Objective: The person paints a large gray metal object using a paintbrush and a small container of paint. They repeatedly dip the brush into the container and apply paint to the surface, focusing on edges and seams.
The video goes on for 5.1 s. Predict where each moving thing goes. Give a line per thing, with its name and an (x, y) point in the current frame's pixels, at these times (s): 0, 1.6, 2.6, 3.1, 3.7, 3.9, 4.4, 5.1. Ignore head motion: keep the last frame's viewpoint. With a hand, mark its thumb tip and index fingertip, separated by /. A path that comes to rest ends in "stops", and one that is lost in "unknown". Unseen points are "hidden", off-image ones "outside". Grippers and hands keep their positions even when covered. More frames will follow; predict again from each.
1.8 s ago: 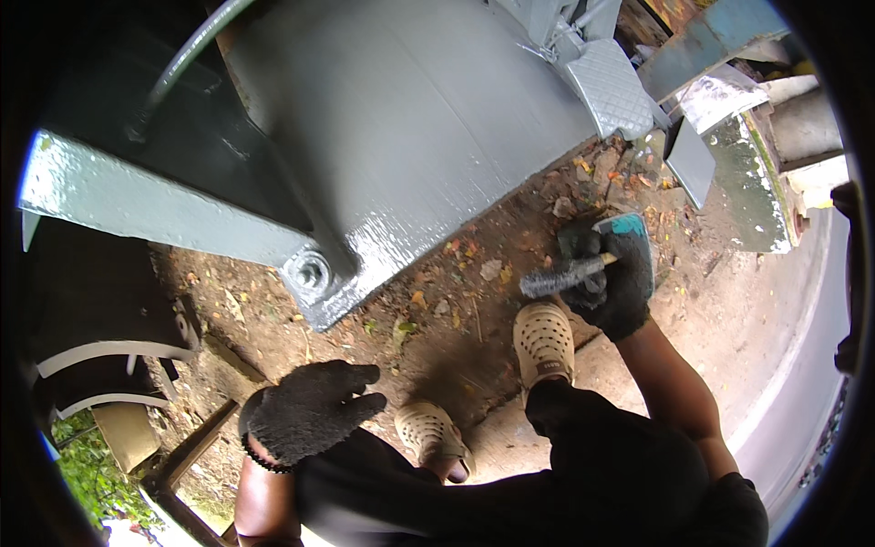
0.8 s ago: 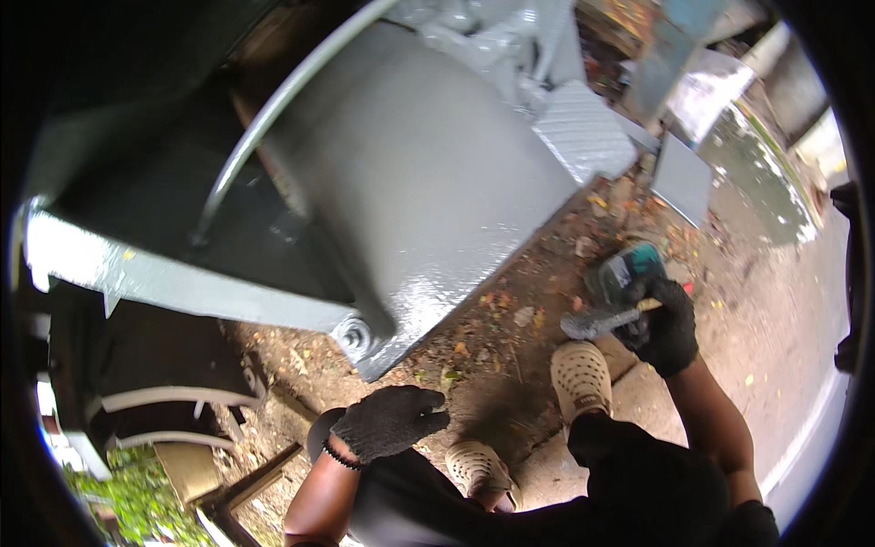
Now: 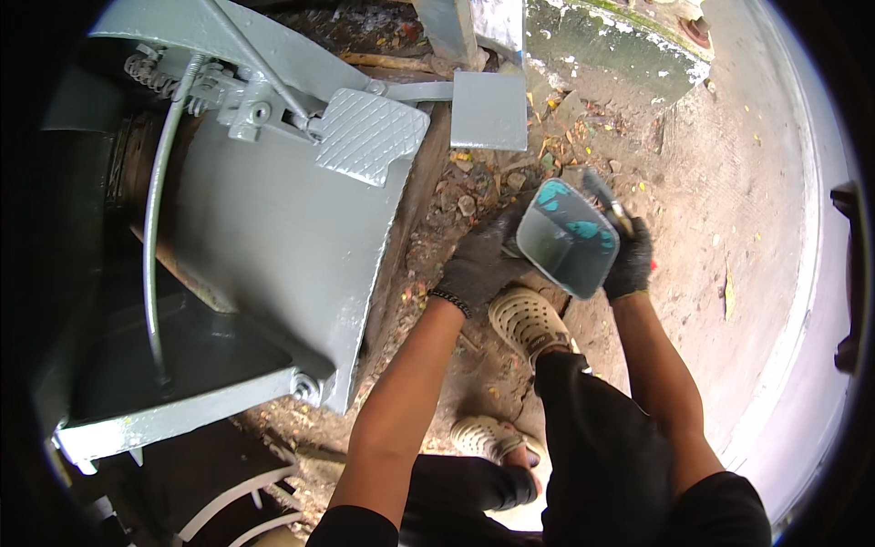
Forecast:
paintbrush with red-tipped wooden handle: (617, 212) hidden (175, 487) (142, 444) (136, 343) (144, 320) (173, 294) (172, 277)
gray and teal plastic paint container: (566, 238) hidden (158, 511) (116, 465) (116, 376) (127, 353) (128, 324) (134, 336)
left hand: (540, 267)/(525, 201) outside (227, 523)/(187, 496) (172, 475)/(146, 457) (163, 387)/(146, 369) (167, 355)/(148, 340) (152, 331)/(129, 324) (157, 349)/(138, 343)

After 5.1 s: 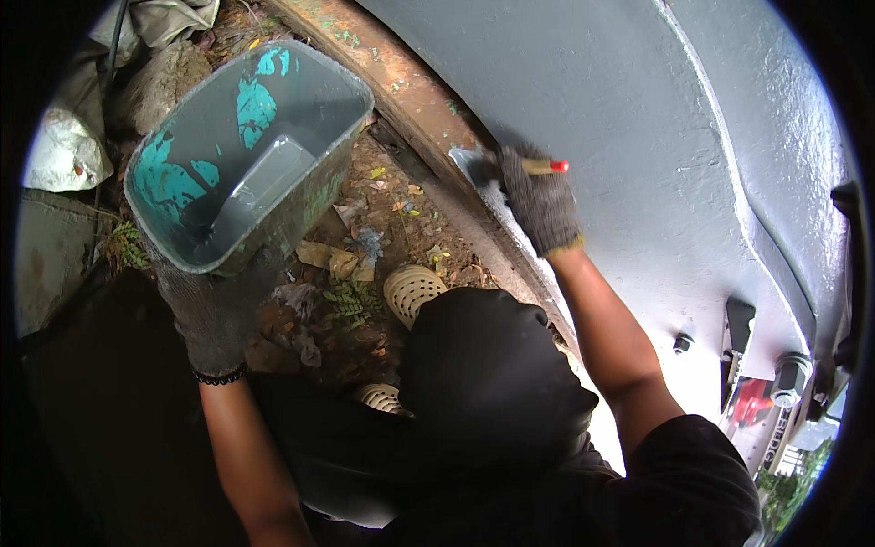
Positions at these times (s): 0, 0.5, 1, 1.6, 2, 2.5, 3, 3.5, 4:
paintbrush with red-tipped wooden handle: (524, 167) (597, 321) (527, 202) (607, 328) (544, 197) (600, 333) (555, 207) (575, 273) (559, 252)
gray and teal plastic paint container: (249, 157) (250, 167) (251, 179) (264, 173) (272, 170) stops
left hand: (262, 237)/(197, 185) (263, 235)/(180, 182) (252, 252)/(208, 209) (271, 247)/(191, 187) (279, 255)/(208, 194) (274, 256)/(210, 199) (254, 257)/(211, 212) (258, 260)/(218, 215) (275, 265)/(207, 210)
right hand: (507, 180)/(500, 167) (585, 312)/(583, 312) (503, 208)/(503, 198) (592, 319)/(592, 320) (524, 207)/(529, 196) (590, 320)/(587, 317) (543, 203)/(542, 197) (563, 263)/(562, 252) (541, 246)/(539, 234)

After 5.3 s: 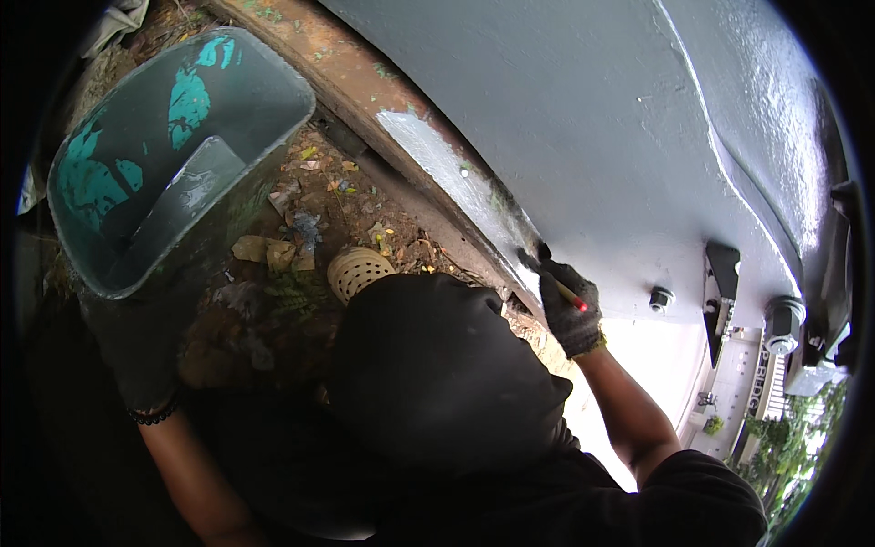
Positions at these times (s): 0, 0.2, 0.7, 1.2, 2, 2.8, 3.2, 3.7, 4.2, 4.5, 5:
paintbrush with red-tipped wooden handle: (554, 280) (525, 237) (582, 334) (547, 260) (542, 269) (541, 268) (528, 253) (538, 276) (539, 287) (537, 268) (546, 305)
gray and teal plastic paint container: (180, 164) (175, 162) (180, 170) (162, 166) (181, 172) (188, 173) (188, 167) (194, 168) (202, 177) stops
left hand: (192, 260)/(135, 216) (178, 273)/(127, 224) (178, 307)/(127, 259) (181, 286)/(126, 235) (177, 277)/(119, 233) (184, 274)/(126, 218) (165, 262)/(115, 211) (190, 292)/(122, 225) (195, 314)/(131, 234) (213, 292)/(128, 219) (202, 291)/(125, 220)
right hand: (543, 276)/(537, 264) (517, 234)/(516, 219) (572, 328)/(565, 320) (536, 253)/(533, 248) (534, 260)/(528, 248) (534, 270)/(539, 254) (525, 261)/(526, 239) (530, 280)/(536, 262) (530, 280)/(535, 269) (532, 267)/(538, 258) (540, 303)/(533, 270)

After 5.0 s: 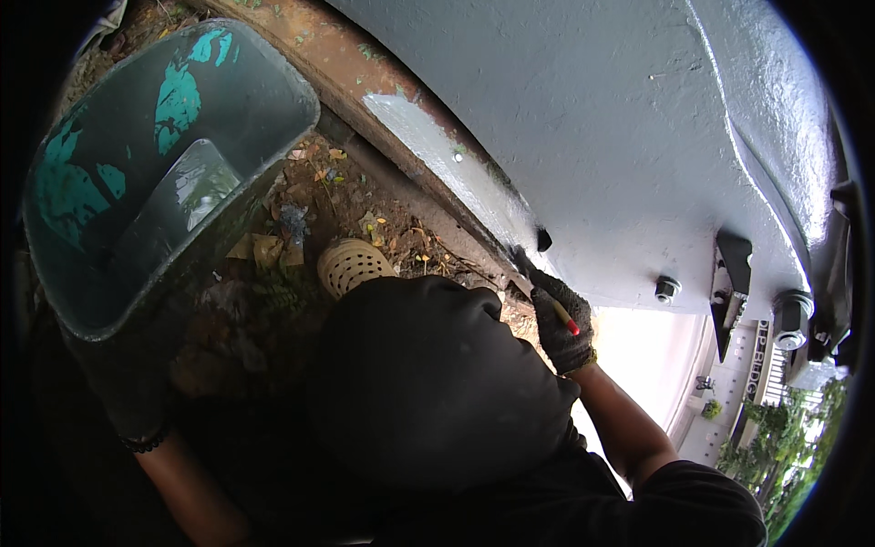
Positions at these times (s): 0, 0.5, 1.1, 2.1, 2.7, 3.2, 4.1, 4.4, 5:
paintbrush with red-tipped wooden handle: (547, 295) (536, 263) (548, 265) (509, 234) (533, 255) (436, 57) (260, 172) (424, 96) (511, 233)
gray and teal plastic paint container: (170, 175) (166, 171) (168, 177) (169, 176) (180, 178) (185, 194) (182, 185) (213, 174) (146, 175)
left hand: (180, 298)/(102, 228) (171, 313)/(99, 254) (163, 308)/(97, 259) (160, 288)/(95, 238) (185, 308)/(102, 250) (192, 272)/(86, 190) (205, 259)/(104, 173) (235, 270)/(99, 158) (186, 262)/(42, 190)
right hand: (541, 293)/(533, 259) (532, 264)/(535, 229) (539, 261)/(535, 239) (513, 229)/(509, 213) (524, 257)/(521, 241) (500, 54)/(434, 54) (266, 181)/(222, 170) (459, 110)/(435, 68) (508, 240)/(503, 205)

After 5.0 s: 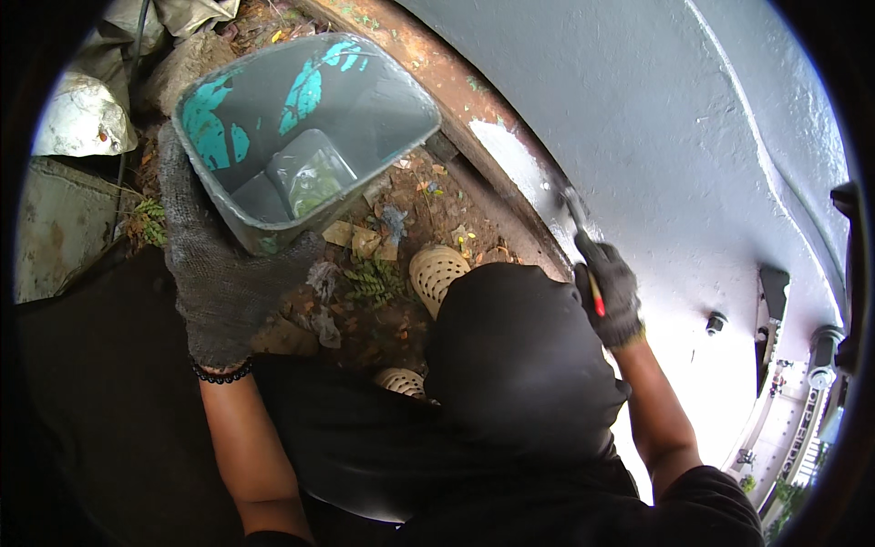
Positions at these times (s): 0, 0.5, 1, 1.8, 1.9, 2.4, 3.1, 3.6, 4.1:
paintbrush with red-tipped wooden handle: (585, 257) (606, 294) (554, 194) (543, 156) (526, 124) (591, 221) (530, 96) (585, 201) (544, 90)
gray and teal plastic paint container: (301, 142) (300, 142) (303, 143) (311, 151) (313, 151) (321, 157) (341, 158) (347, 154) (371, 143)
left hand: (316, 218)/(194, 122) (310, 224)/(192, 126) (291, 208)/(200, 130) (330, 203)/(234, 104) (326, 207)/(227, 109) (286, 232)/(204, 173) (295, 270)/(217, 218) (304, 269)/(227, 215) (313, 283)/(239, 229)
right hand: (582, 263)/(580, 231) (598, 299)/(601, 277) (552, 204)/(546, 177) (533, 155)/(529, 144) (509, 127)/(505, 114) (575, 212)/(563, 202) (497, 108)/(494, 91) (592, 222)/(592, 211) (515, 101)/(519, 98)

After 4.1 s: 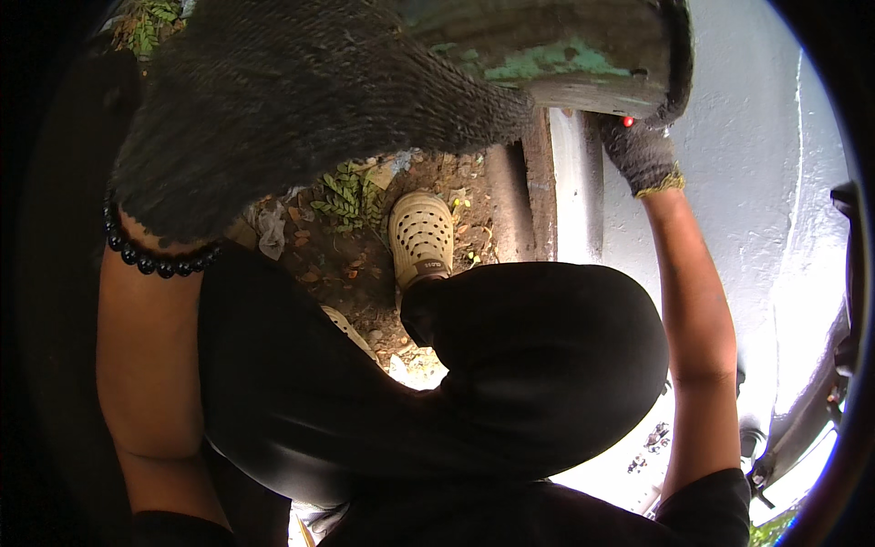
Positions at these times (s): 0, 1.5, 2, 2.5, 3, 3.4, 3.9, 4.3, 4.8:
paintbrush with red-tipped wooden handle: (626, 122) (613, 150) (601, 158) (606, 117) (607, 70) (590, 160) (588, 81) (595, 107) (592, 98)
gray and teal plastic paint container: (561, 57) (595, 37) (603, 27) (626, 29) outside outside outside outside outside
left hand: (337, 164)/(302, 30) (321, 212)/(294, 94) (321, 220)/(289, 104) (322, 231)/(296, 121) (317, 248)/(291, 146) (308, 237)/(281, 130) (305, 251)/(281, 152) (301, 247)/(284, 148) (285, 249)/(268, 151)
right hand: (596, 112)/(598, 112) (600, 146)/(595, 140) (593, 150)/(586, 137) (579, 74)/(585, 60) (585, 71)/(583, 57) (595, 167)/(598, 148) (594, 102)/(591, 91) (595, 118)/(594, 110) (595, 125)/(594, 114)

